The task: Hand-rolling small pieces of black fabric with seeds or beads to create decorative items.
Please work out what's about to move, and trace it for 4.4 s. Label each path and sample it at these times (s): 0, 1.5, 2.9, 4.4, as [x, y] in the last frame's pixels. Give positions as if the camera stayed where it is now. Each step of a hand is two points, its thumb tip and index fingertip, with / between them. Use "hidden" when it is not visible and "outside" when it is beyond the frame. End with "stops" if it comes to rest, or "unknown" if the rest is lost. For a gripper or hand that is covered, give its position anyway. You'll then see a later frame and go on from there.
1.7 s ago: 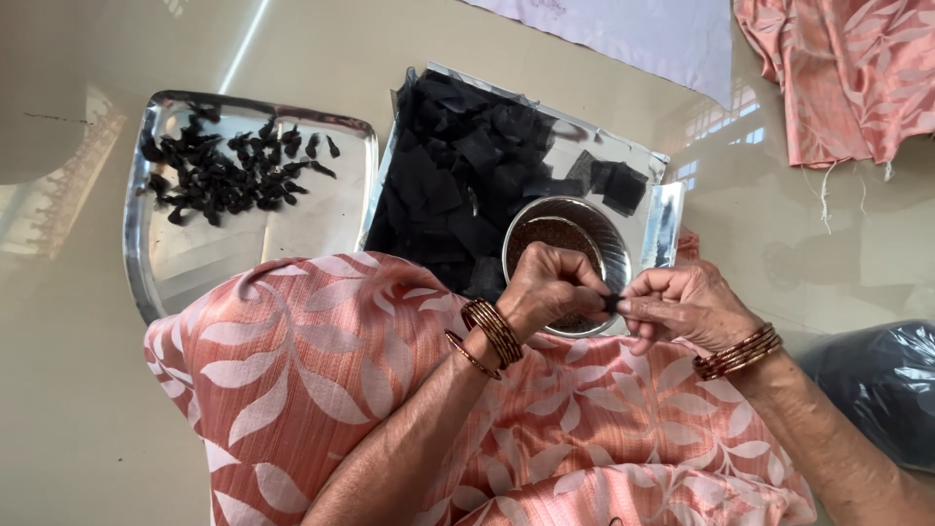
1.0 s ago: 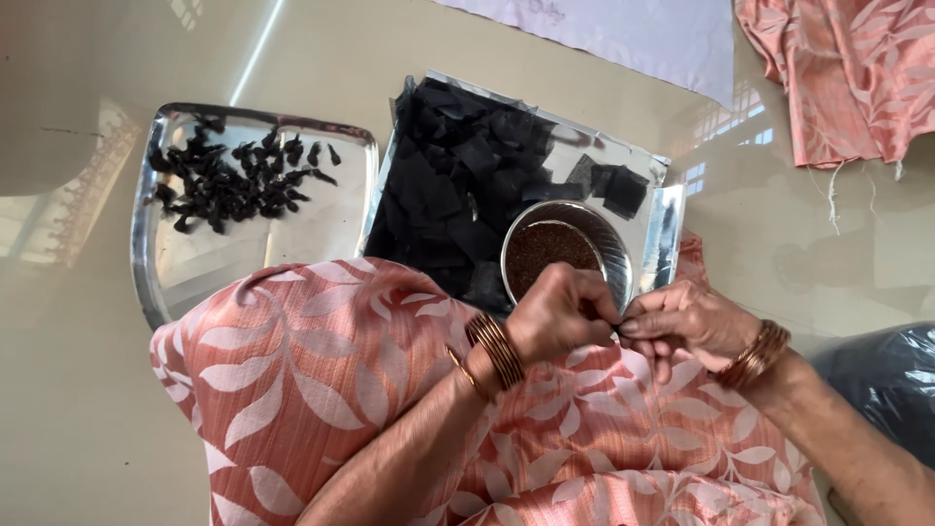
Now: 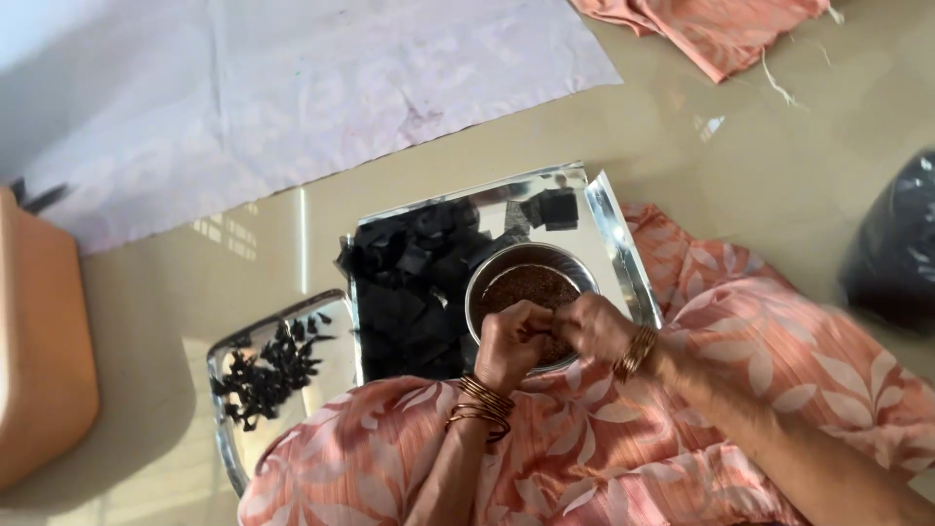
small black fabric bundle: [554, 321] [534, 340] [524, 303] [535, 334]
left hand: [543, 337]/[544, 325] [525, 341]/[536, 335] [522, 302]/[526, 306] [526, 335]/[528, 330]
right hand: [562, 333]/[566, 332] [549, 334]/[542, 334] [539, 333]/[538, 308] [562, 341]/[536, 316]

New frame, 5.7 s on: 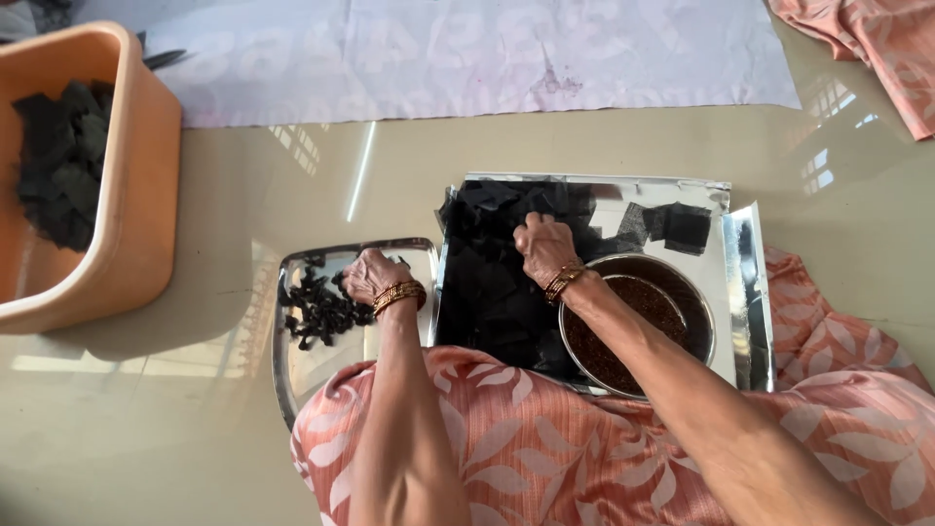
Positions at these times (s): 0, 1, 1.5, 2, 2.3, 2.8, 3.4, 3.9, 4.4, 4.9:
small black fabric piece: hidden [599, 305] [611, 307] [596, 300] [594, 311] [599, 326] [605, 329] [603, 326] [608, 331] [614, 325]
left hand: [390, 263]/[378, 260] [580, 296]/[578, 292] [587, 300]/[583, 299] [582, 307]/[576, 295] [578, 304]/[577, 302] [594, 327]/[601, 315] [587, 320]/[592, 319] [589, 315]/[593, 314] [584, 322]/[591, 323] [597, 327]/[596, 332]
right hand: [530, 248]/[526, 244] [603, 331]/[623, 286] [631, 309]/[623, 311] [612, 352]/[617, 348] [623, 315]/[634, 333] [611, 309]/[612, 313] [624, 318]/[625, 320] [621, 319]/[616, 313] [631, 315]/[626, 313] [630, 312]/[628, 321]

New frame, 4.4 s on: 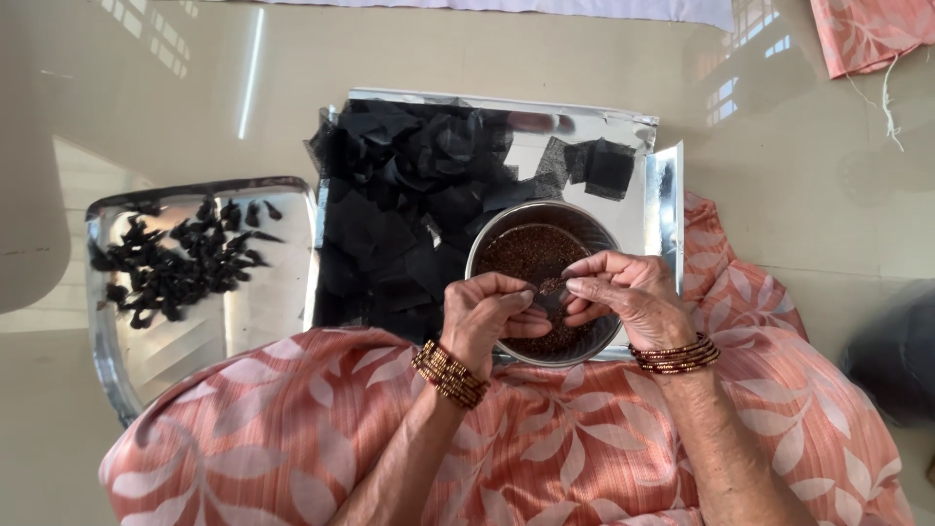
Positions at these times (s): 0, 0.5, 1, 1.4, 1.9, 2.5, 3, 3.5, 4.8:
small black fabric piece: [551, 298] [558, 294] [557, 305] [558, 299] [554, 297] [563, 286] [564, 276] [565, 274] [560, 268]
left hand: [524, 290]/[532, 290] [539, 296]/[537, 301] [541, 300]/[541, 300] [536, 295]/[536, 295] [535, 285]/[540, 282] [546, 298]/[553, 271] [544, 277]/[546, 267] [545, 275]/[546, 267] [546, 267]/[541, 267]
right hand: [576, 280]/[570, 275] [578, 281]/[573, 288] [572, 296]/[566, 290] [578, 293]/[565, 274] [579, 285]/[569, 278] [590, 280]/[575, 270] [582, 292]/[572, 266] [593, 268]/[580, 264] [560, 291]/[561, 267]

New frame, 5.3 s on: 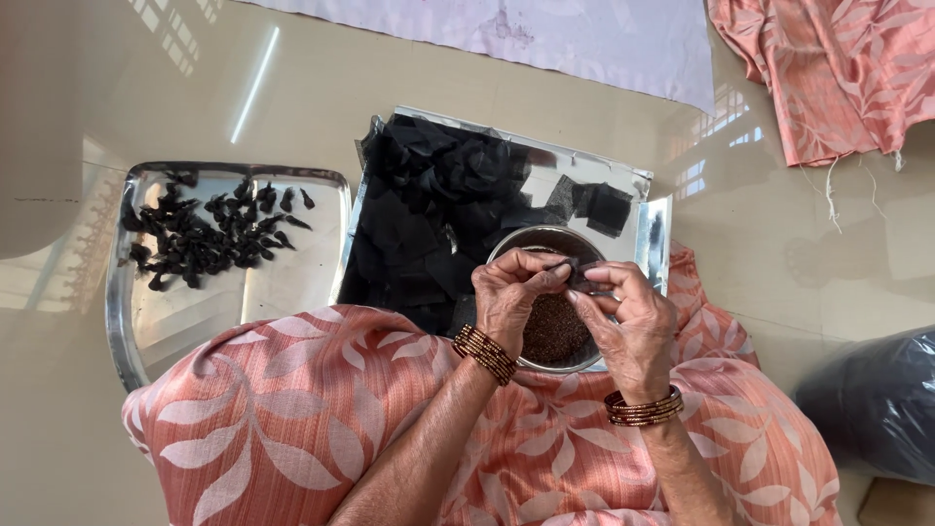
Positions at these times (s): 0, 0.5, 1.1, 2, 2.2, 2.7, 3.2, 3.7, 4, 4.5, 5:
small black fabric piece: [576, 272] [582, 273] [586, 270] [591, 271] [595, 269] [599, 271] [603, 273] [599, 285] [602, 296] [602, 304] [592, 290]
left hand: [561, 269]/[556, 266] [567, 269]/[557, 270] [567, 266]/[560, 266] [573, 266]/[574, 264] [578, 271]/[579, 267] [584, 275]/[583, 267] [583, 279]/[587, 271] [587, 281]/[590, 278] [588, 287]/[591, 288] [590, 287]/[588, 301] [584, 287]/[590, 285]
right hand: [574, 295]/[588, 277] [588, 281]/[594, 284] [584, 291]/[593, 271] [590, 294]/[597, 272] [593, 289]/[599, 277] [603, 279]/[625, 253] [608, 283]/[614, 244] [603, 293]/[598, 282] [602, 307]/[598, 291] [594, 309]/[594, 292] [597, 293]/[600, 283]

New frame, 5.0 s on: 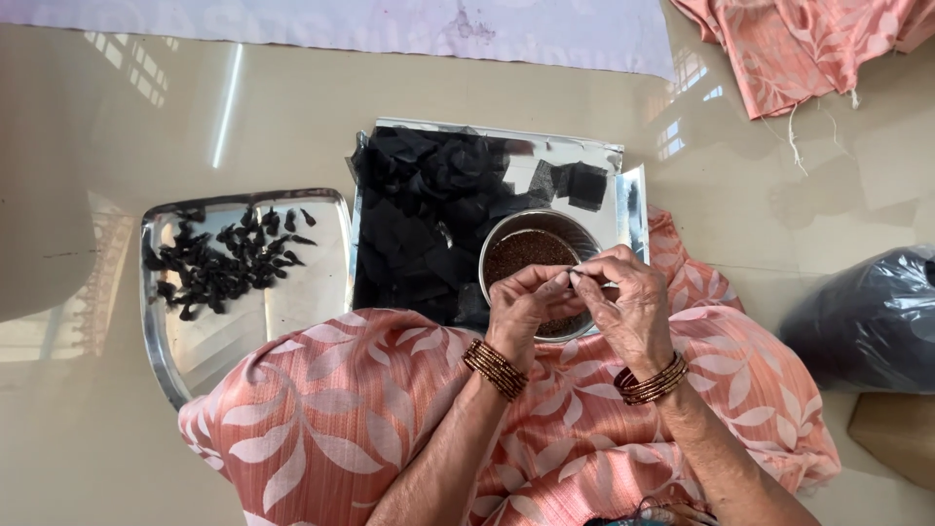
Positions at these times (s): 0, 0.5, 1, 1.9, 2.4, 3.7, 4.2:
small black fabric piece: [571, 276] [564, 286] [583, 302] [581, 305] [571, 318] [559, 302] [586, 334]
left hand: [563, 274]/[569, 271] [560, 281]/[559, 283] [577, 304]/[580, 297] [572, 306]/[575, 311] [566, 317]/[567, 313] [555, 303]/[558, 309] [585, 346]/[583, 342]
right hand: [576, 278]/[577, 268] [596, 305]/[564, 279] [591, 303]/[594, 304] [576, 300]/[575, 303] [583, 329]/[578, 313] [565, 300]/[563, 297] [612, 308]/[616, 312]

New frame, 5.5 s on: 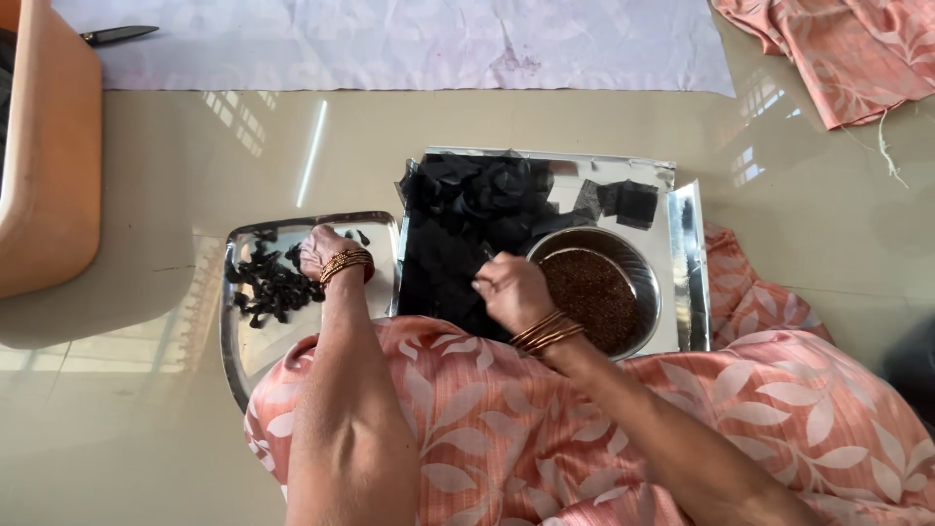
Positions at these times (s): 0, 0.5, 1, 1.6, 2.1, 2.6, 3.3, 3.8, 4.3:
small black fabric square: hidden [581, 274] [570, 290] [583, 299] [573, 299] [572, 309] [570, 322] [584, 326] [590, 320]
left hand: [342, 244]/[340, 248] [559, 275]/[570, 288] [565, 288]/[560, 297] [572, 299]/[567, 302] [566, 293]/[558, 299] [558, 301]/[555, 297] [562, 316]/[565, 307] [577, 324]/[582, 311] [571, 319]/[577, 310]
right hand: [488, 284]/[485, 283] [594, 288]/[585, 294] [610, 278]/[600, 293] [602, 292]/[592, 286] [587, 294]/[579, 289] [585, 304]/[589, 306] [612, 295]/[619, 311] [601, 306]/[596, 307] [601, 315]/[601, 318]

